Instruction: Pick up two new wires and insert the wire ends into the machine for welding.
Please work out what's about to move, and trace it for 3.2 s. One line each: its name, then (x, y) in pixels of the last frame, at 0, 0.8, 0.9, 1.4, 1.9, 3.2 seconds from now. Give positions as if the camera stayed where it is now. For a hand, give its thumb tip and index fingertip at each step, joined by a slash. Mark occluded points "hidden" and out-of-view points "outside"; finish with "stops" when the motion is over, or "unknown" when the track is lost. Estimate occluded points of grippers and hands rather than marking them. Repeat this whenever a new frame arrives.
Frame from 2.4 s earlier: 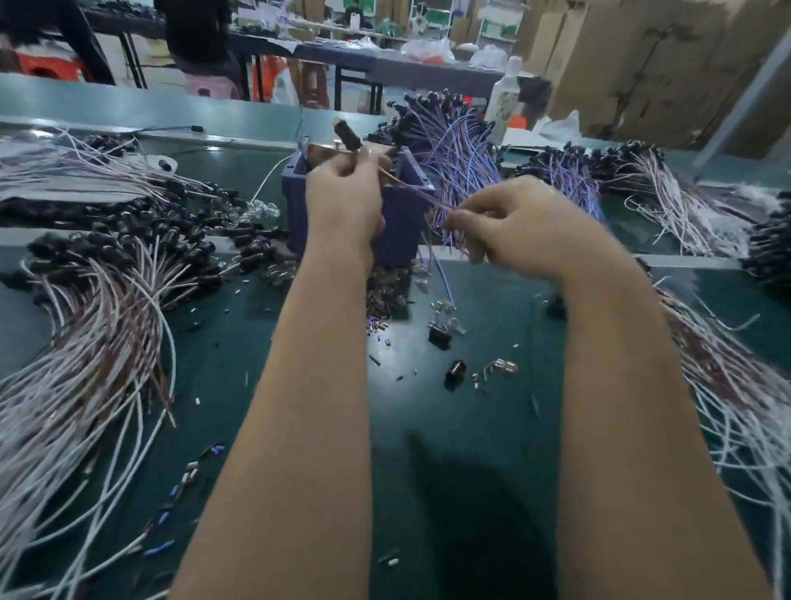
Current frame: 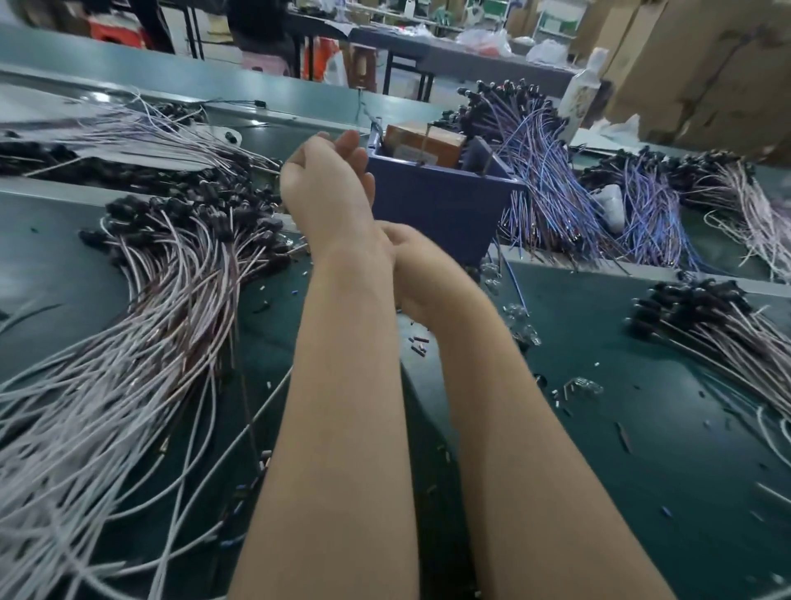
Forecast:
brown and white wire pair with bulb socket: (269, 398) (467, 210) (488, 203) (489, 188) (446, 241) (457, 267)
left hand: (332, 153)/(335, 133) (464, 214)/(476, 214) (478, 210)/(492, 210) (467, 181)/(485, 202) (429, 170)/(457, 186) (466, 239)/(479, 267)
right hand: (345, 259)/(339, 260) (433, 259)/(430, 267) (448, 235)/(438, 240) (529, 183)/(518, 189) (487, 198)/(495, 243) (511, 220)/(483, 235)

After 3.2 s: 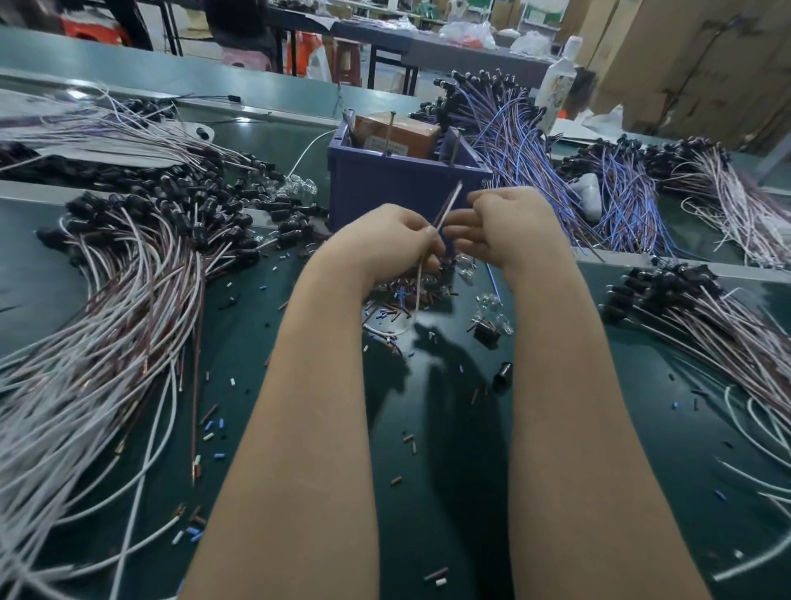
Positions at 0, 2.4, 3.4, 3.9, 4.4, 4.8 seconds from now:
left hand: (432, 229)/(444, 257) (381, 194)/(382, 192) (367, 194)/(372, 181) (367, 195)/(371, 182) (361, 196)/(365, 183) (363, 194)/(366, 179)
right hand: (477, 209)/(450, 224) (439, 276)/(434, 279) (465, 211)/(467, 188) stops

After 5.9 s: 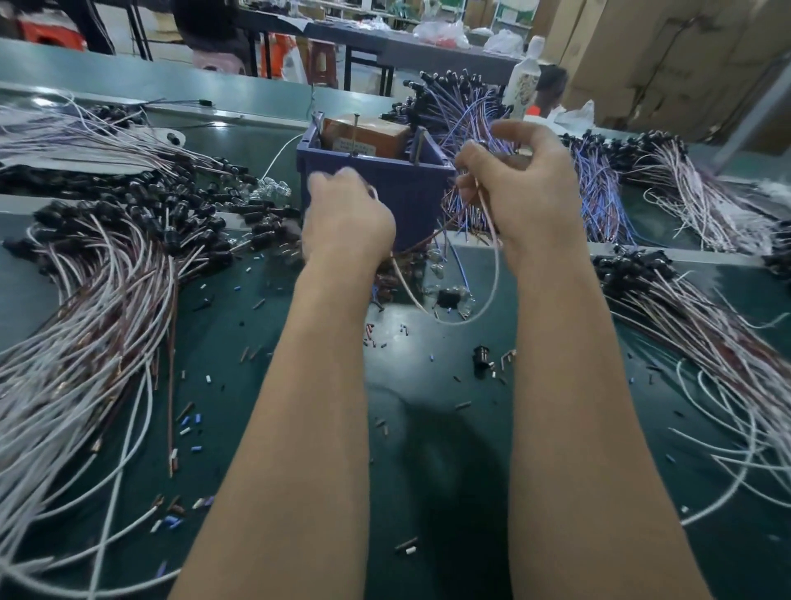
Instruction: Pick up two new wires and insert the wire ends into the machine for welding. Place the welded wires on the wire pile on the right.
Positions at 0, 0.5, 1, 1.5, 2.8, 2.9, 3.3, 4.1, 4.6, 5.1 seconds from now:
brown and white wire pair with bulb socket: (445, 278) (624, 183) outside (712, 351) hidden hidden hidden hidden hidden hidden
brown and white wire pair with bulb socket: hidden hidden hidden hidden hidden hidden hidden (391, 207) (408, 230) (398, 251)
left hand: (358, 205)/(359, 195) (635, 123)/(635, 171) outside (708, 346)/(694, 350) (257, 123)/(260, 106) (259, 124)/(264, 108) (262, 127)/(267, 109) (362, 171)/(390, 181) (419, 217)/(426, 245) (338, 144)/(361, 150)
right hand: (467, 147)/(490, 127) (667, 58)/(623, 101) outside (734, 348)/(725, 339) unknown

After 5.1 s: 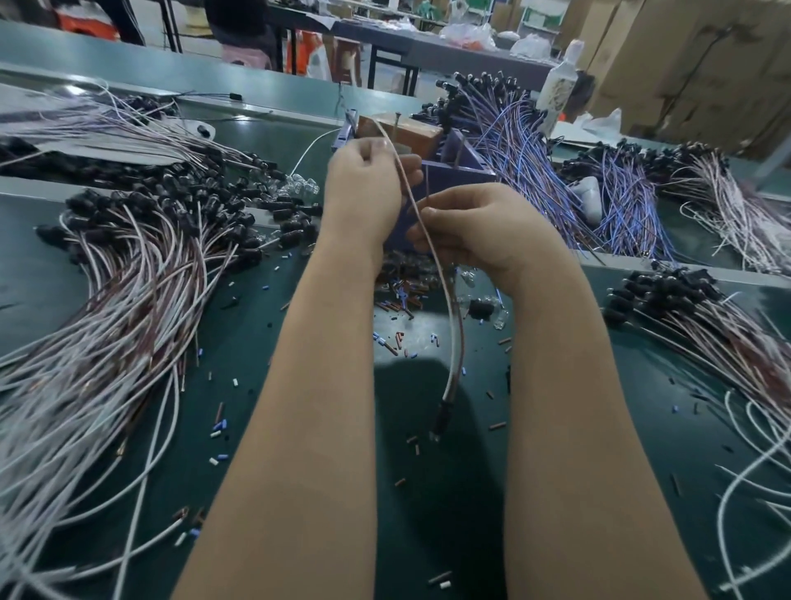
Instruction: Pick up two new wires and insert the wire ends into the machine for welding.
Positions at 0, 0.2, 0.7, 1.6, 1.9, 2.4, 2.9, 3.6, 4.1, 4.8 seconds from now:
brown and white wire pair with bulb socket: (435, 257) (426, 285) (397, 252) (405, 347) (374, 241) (393, 271) (410, 268) (388, 311) (396, 274) (393, 274)
left hand: (380, 143)/(403, 150) (367, 125)/(401, 143) (416, 208)/(430, 217) (386, 174)/(400, 172) (378, 136)/(388, 133) (347, 172)/(357, 169) (362, 171)/(360, 163) (350, 173)/(366, 158) (382, 173)/(394, 154) (373, 181)/(388, 159)
right hand: (421, 216)/(410, 216) (432, 212)/(417, 214) (489, 158)/(480, 151) (434, 197)/(420, 204) (481, 96)/(470, 91) (502, 194)/(487, 185) (479, 189)/(486, 176) (485, 210)/(480, 201) (479, 206)/(472, 183) (470, 204)/(464, 182)

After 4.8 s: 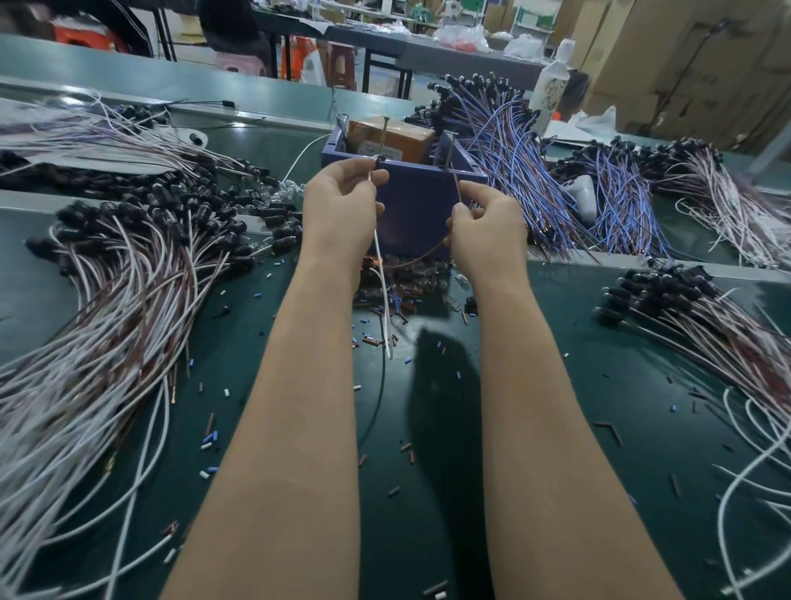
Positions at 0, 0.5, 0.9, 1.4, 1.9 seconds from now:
brown and white wire pair with bulb socket: (386, 278) (385, 279) (390, 281) (394, 281) (401, 306)
left hand: (362, 186)/(377, 163) (365, 188)/(378, 162) (374, 192)/(386, 169) (378, 193)/(390, 171) (380, 228)/(392, 231)
right hand: (460, 206)/(455, 184) (457, 208)/(449, 182) (454, 205)/(446, 180) (455, 206)/(448, 178) (406, 253)/(403, 267)

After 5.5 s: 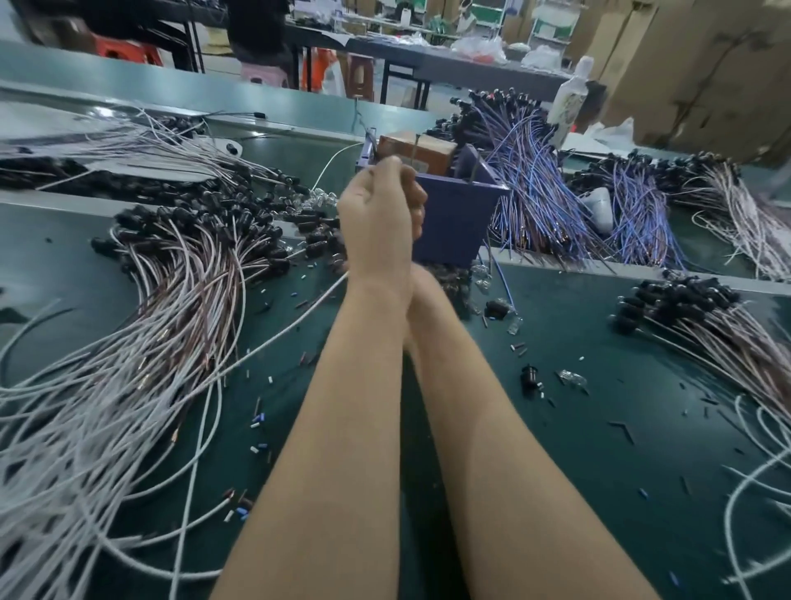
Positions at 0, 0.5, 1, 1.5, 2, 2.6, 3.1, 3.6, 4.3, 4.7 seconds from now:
brown and white wire pair with bulb socket: hidden (402, 260) (404, 287) (434, 262) (451, 264) (447, 275) (466, 290) (476, 291) (456, 260) (472, 253)

